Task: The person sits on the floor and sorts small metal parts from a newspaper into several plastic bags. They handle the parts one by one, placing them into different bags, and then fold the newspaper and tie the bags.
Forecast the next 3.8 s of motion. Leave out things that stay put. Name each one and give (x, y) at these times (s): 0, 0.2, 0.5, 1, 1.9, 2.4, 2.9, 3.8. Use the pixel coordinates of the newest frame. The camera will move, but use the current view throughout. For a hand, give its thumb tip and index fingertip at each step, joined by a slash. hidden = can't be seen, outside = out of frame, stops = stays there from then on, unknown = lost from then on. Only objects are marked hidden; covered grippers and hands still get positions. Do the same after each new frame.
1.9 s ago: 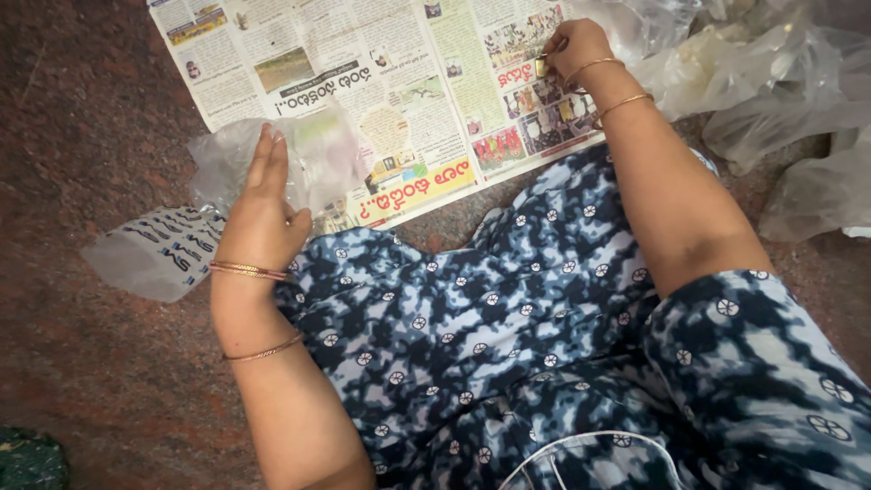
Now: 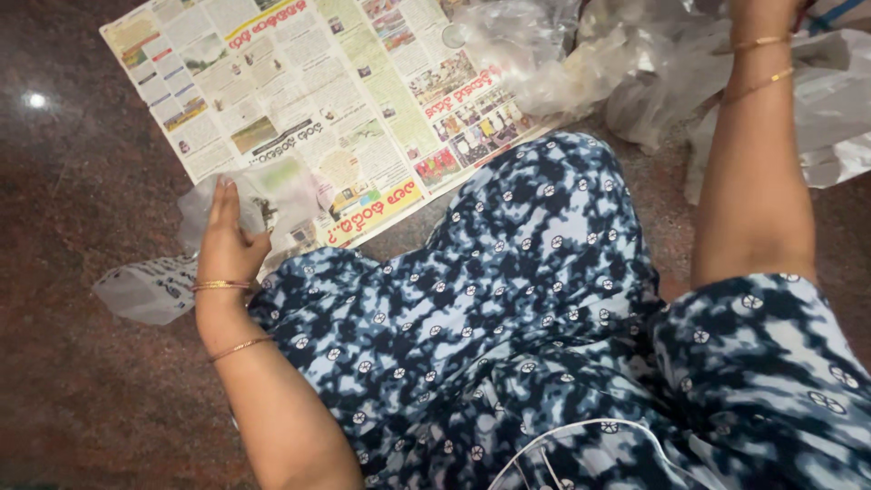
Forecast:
clear bag of small dark metal parts: (261, 207) (256, 209) (248, 218) (261, 190) (352, 174) (445, 53) (483, 15) outside
left hand: (263, 235)/(228, 180) (264, 237)/(227, 182) (245, 236)/(199, 178) (273, 218)/(189, 163) (338, 202)/(350, 182) (283, 175)/(269, 142) (270, 186)/(239, 168) (260, 200)/(228, 198)

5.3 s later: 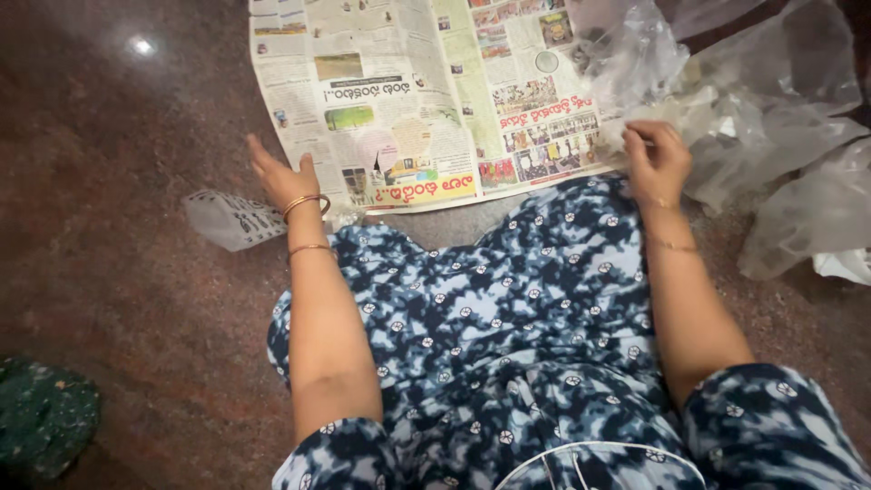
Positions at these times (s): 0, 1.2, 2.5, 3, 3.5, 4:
printed newspaper sheet: (415, 61) (417, 41) stops
left hand: (308, 160)/(257, 142) (250, 479)/(216, 432) outside/(304, 450) (369, 222)/(364, 208) (381, 192)/(365, 177) (373, 180)/(362, 166)
right hand: (630, 135)/(630, 128) (608, 305)/(616, 287) (453, 278)/(455, 272) (481, 279)/(482, 276) (464, 285)/(468, 281) (477, 201)/(478, 175)

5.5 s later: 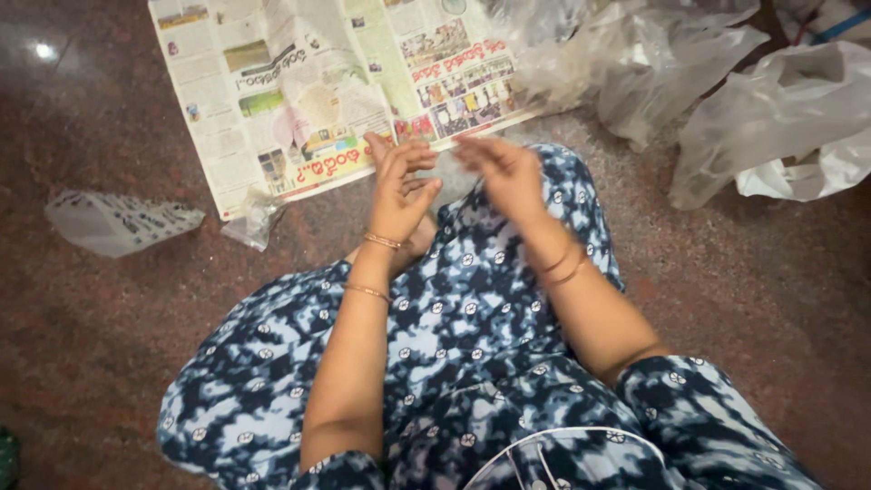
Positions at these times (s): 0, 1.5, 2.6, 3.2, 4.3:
translucent bag with pale and green parts: (555, 75) (563, 78) (555, 68) (507, 119) (509, 109)
crumpled clear bag of grey metal parts: (531, 20) (531, 20) (531, 20) (531, 20) (611, 45)
left hand: (434, 185)/(431, 163) (537, 68)/(535, 65) (520, 86)/(517, 40) (459, 134)/(460, 114) (473, 137)/(472, 109)
right hand: (474, 152)/(465, 136) (605, 48)/(616, 51) (609, 49)/(614, 26) (604, 53)/(616, 34) (665, 20)/(648, 13)

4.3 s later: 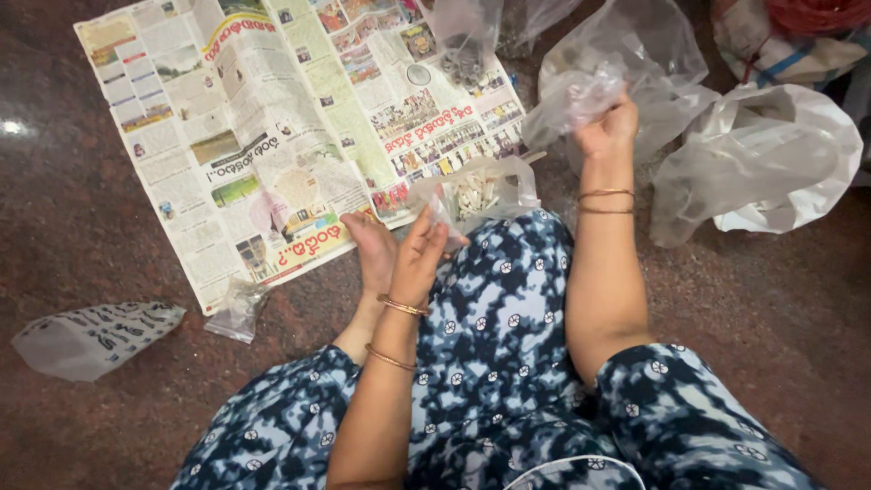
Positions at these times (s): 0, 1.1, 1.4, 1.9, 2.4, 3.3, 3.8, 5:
translucent bag with pale and green parts: (476, 193) (482, 200) (447, 206) (464, 204) (460, 181) (471, 171) (448, 203) (483, 180)
crumpled clear bag of grey metal parts: (572, 102) (592, 155) (506, 179) (461, 204) hidden hidden hidden hidden
pinkish clear bag of metal rings: (465, 41) (465, 41) (465, 41) (465, 41) (466, 20) (498, 60) (452, 198) hidden
left hand: (443, 227)/(439, 194) (440, 228)/(438, 197) (414, 221)/(428, 198) (411, 220)/(428, 202) (388, 220)/(423, 193) (425, 217)/(427, 193) (395, 229)/(405, 195) (373, 232)/(419, 196)
right hand: (621, 77)/(603, 71) (604, 129)/(601, 143) (537, 154)/(524, 151) (485, 198)/(468, 180) (449, 38)/outside (508, 48)/(505, 55) (469, 182)/(469, 184) (512, 22)/(547, 16)

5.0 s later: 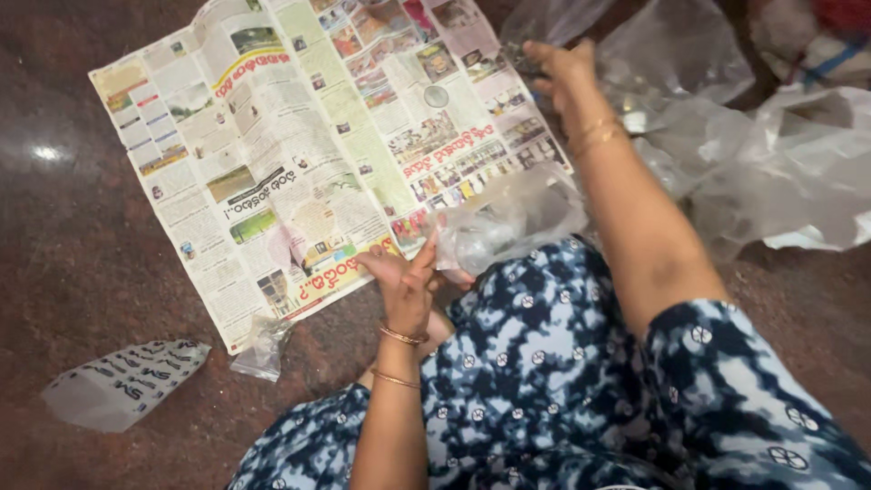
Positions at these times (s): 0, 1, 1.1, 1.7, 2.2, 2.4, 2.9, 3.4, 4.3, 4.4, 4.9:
clear bag of small dark metal parts: (547, 30) (547, 73) (554, 94) (488, 255) (461, 248) hidden hidden hidden hidden hidden hidden
translucent bag with pale and green parts: (506, 220) (499, 221) (496, 221) (471, 255) (502, 226) (499, 228) (494, 225) (499, 226) (480, 243) (474, 241) (475, 233)
clear bag with dark hardware: (680, 143) (680, 143) (680, 143) (680, 143) (680, 143) (680, 143) (680, 143) (680, 143) (634, 212) (622, 206) (636, 246)
left hand: (394, 279)/(439, 233) (409, 265)/(426, 224) (411, 259)/(423, 225) (406, 282)/(421, 237) (439, 288)/(434, 249) (444, 302)/(444, 257) (407, 288)/(413, 233) (427, 282)/(426, 229) (425, 287)/(421, 245) (422, 282)/(415, 246) (441, 284)/(418, 236)
right hand: (534, 46)/(571, 36) (581, 40)/(586, 26) (601, 59)/(592, 44) (503, 237)/(499, 228) (456, 261)/(449, 248) (441, 229)/(449, 211) (447, 253)/(439, 220) (606, 218)/(680, 203) (616, 237)/(626, 213) (614, 219)/(617, 207) (623, 230)/(647, 212)

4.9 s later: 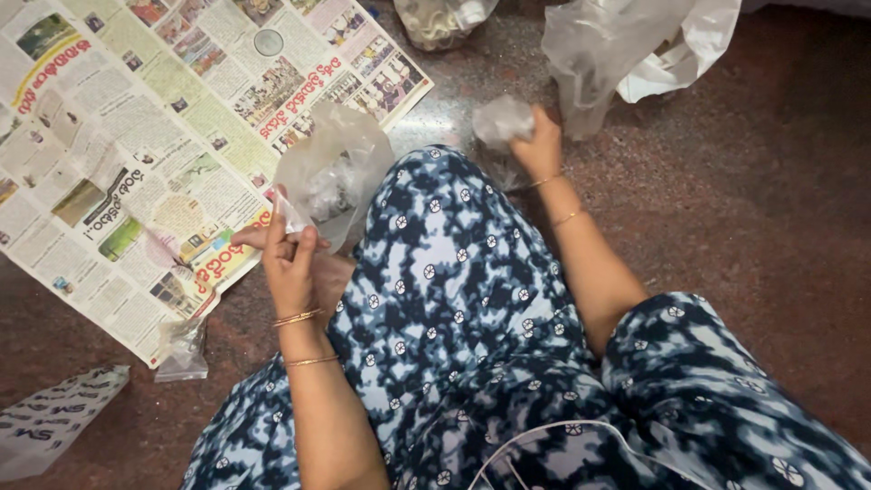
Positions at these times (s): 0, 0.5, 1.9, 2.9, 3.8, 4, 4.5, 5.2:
clear bag with dark hardware: (504, 136) (522, 155) (522, 155) (522, 155) (522, 155) (522, 155) (512, 147) (530, 131)
long cloudy plastic bag: (596, 57) (596, 57) (600, 141) (432, 203) (347, 168) hidden hidden hidden
left hand: (314, 229)/(280, 192) (313, 228)/(283, 200) (308, 237)/(276, 208) (275, 228)/(278, 188) (311, 232)/(309, 198) (286, 235)/(277, 210) (298, 233)/(297, 223) (317, 232)/(315, 225)
right hand: (506, 131)/(522, 106) (544, 135)/(605, 112) (612, 132)/(625, 110) (448, 183)/(416, 158) (366, 236)/(360, 202) (324, 210)/(319, 188) (482, 134)/(485, 112) (554, 127)/(542, 120)

